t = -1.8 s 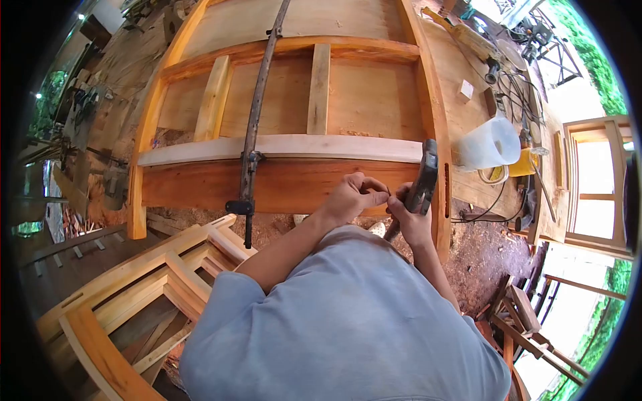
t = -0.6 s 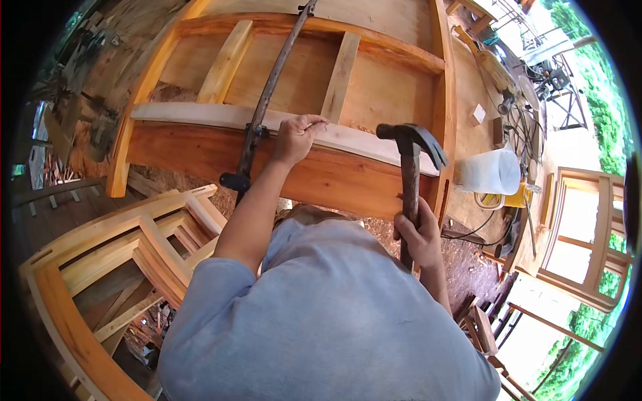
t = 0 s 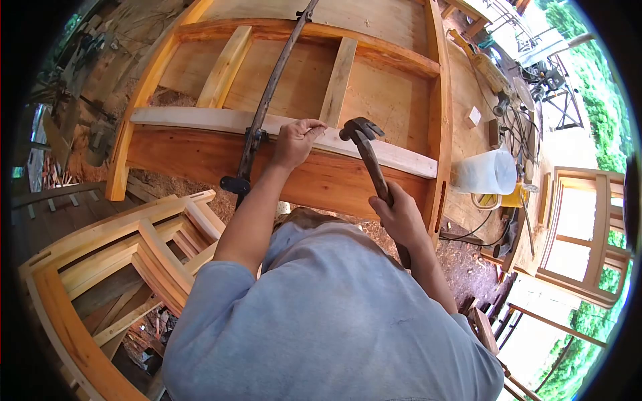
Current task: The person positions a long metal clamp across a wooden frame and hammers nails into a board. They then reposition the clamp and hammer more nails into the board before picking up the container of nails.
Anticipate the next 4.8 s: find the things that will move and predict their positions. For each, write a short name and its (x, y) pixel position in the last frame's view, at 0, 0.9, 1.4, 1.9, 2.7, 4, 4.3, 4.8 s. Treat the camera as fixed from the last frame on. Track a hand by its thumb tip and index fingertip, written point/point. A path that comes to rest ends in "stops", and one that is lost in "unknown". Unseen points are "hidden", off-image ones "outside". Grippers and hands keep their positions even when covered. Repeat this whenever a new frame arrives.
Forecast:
claw hammer with wooden handle: (373, 168) (366, 143) (373, 141) (362, 153) (381, 126) (359, 160) (352, 162) (397, 214)
left hand: (323, 125)/(321, 124) (324, 128)/(324, 126) (325, 129)/(324, 126) (325, 129)/(324, 127) (299, 85)/(298, 91) (313, 92)/(314, 93) (312, 90)/(313, 88) (346, 102)/(348, 103)
right hand: (374, 197)/(385, 198) (368, 176)/(375, 171) (370, 179)/(375, 169) (366, 177)/(371, 174) (386, 164)/(388, 164) (363, 179)/(369, 178) (361, 179)/(367, 179) (396, 239)/(400, 242)

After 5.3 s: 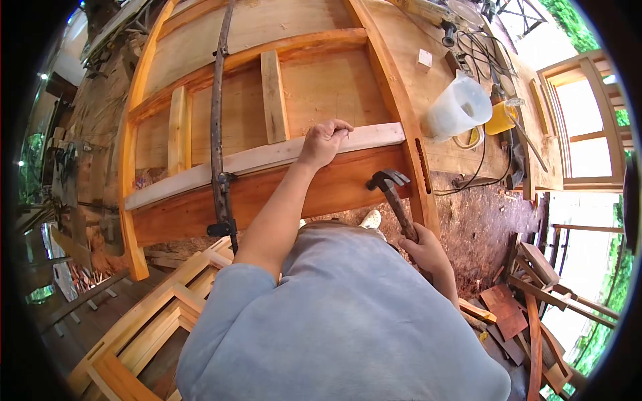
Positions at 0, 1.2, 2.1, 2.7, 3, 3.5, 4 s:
claw hammer with wooden handle: (397, 208) (407, 140) (405, 116) (505, 162) (389, 156) (379, 148) (375, 157)
left hand: (345, 129)/(348, 128) (344, 132)/(346, 134) (315, 115)/(314, 122) (314, 109)/(314, 121) (324, 117)/(319, 122) (318, 113)/(319, 115) (324, 127)/(327, 123)
right hand: (402, 239)/(407, 236) (394, 181)/(395, 181) (402, 167)/(400, 165) (423, 194)/(417, 168) (386, 183)/(386, 189) (378, 177)/(383, 180) (383, 177)/(392, 182)

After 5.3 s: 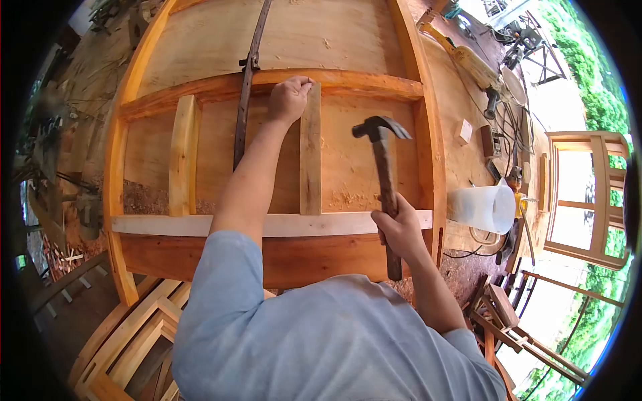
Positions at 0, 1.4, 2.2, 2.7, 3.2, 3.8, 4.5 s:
claw hammer with wooden handle: (385, 175) (347, 100) (348, 110) (370, 76) (442, 76) (339, 118) (356, 86)
small metal nail: (312, 82) (300, 90) (310, 90) hidden hidden hidden hidden
left hand: (310, 80)/(309, 79) (312, 88)/(297, 87) (316, 109)/(308, 107) (318, 110)/(307, 107) (322, 109)/(306, 108) stops
right hand: (377, 209)/(380, 201) (348, 126)/(356, 132) (352, 129)/(361, 133) (363, 122)/(369, 122) (373, 113)/(370, 121) (355, 136)/(360, 138) (353, 114)/(359, 123)

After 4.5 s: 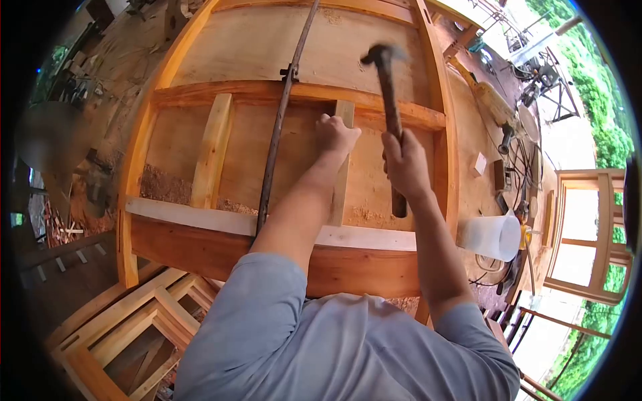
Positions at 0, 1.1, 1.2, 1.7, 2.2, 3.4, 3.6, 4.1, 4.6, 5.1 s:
claw hammer with wooden handle: (391, 110) (411, 201) (408, 206) (388, 238) (393, 248) (404, 263) (387, 273) (371, 262) (379, 255) (366, 254)
small metal nail: hidden hidden hidden (366, 248) (358, 262) (333, 210) stops
left hand: (357, 127)/(339, 123) (311, 160)/(313, 153) (318, 172)/(320, 163) (360, 239)/(369, 233) (351, 253)/(348, 250) (332, 207)/(334, 204) stops
right hand: (386, 135)/(389, 144) (396, 206)/(400, 210) (392, 213)/(397, 216) (367, 253)/(373, 248) (370, 264)/(375, 255) (381, 298)/(386, 289) (374, 303)/(382, 298) (372, 293)/(380, 290) (372, 288)/(380, 285) (370, 278)/(378, 278)

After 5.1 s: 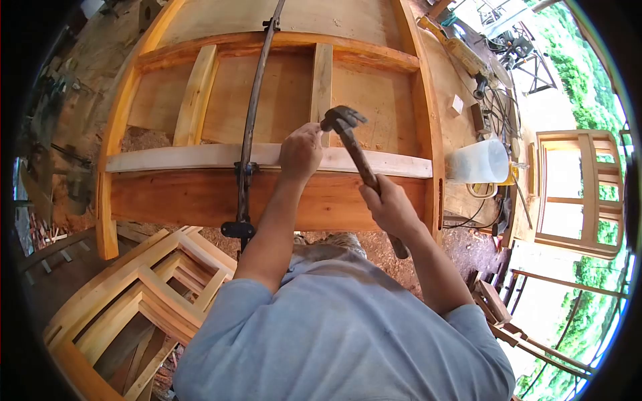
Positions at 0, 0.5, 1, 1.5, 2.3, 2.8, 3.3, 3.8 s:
claw hammer with wooden handle: (359, 160) (392, 188) (396, 192) (398, 183) (362, 164) (356, 166) (447, 102) (523, 136)
left hand: (320, 129)/(320, 128) (326, 133)/(302, 132) (334, 136)/(313, 130) (326, 135)/(313, 128) (324, 103)/(291, 94) (325, 105)/(293, 97) (320, 102)/(290, 95) (321, 101)/(289, 92)
right hand: (367, 185)/(375, 189) (394, 220)/(391, 210) (397, 226)/(394, 214) (399, 223)/(398, 214) (372, 193)/(378, 189) (374, 190)/(376, 192) (410, 162)/(408, 162) (432, 168)/(422, 165)

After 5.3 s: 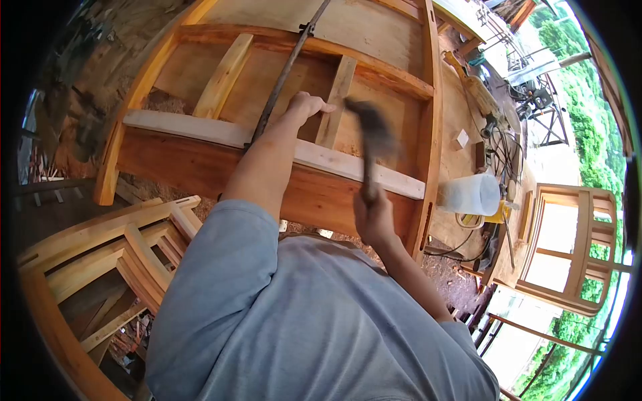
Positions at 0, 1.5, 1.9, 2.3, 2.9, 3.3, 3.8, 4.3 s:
claw hammer with wooden handle: (369, 162) (398, 230) (413, 233) (413, 227) (399, 218) (369, 176) (355, 166) (344, 187)
left hand: (332, 108)/(310, 102) (333, 114)/(316, 126) (325, 118)/(314, 128) (326, 119)/(316, 127) (332, 110)/(313, 122) (312, 110)/(301, 114) (308, 96)/(304, 107) (313, 98)/(307, 109)
right hand: (357, 192)/(361, 191) (383, 227)/(386, 225) (385, 235)/(392, 226) (387, 231)/(395, 221) (399, 214)/(397, 207) (368, 188)/(373, 188) (351, 169)/(359, 173) (346, 189)/(355, 191)

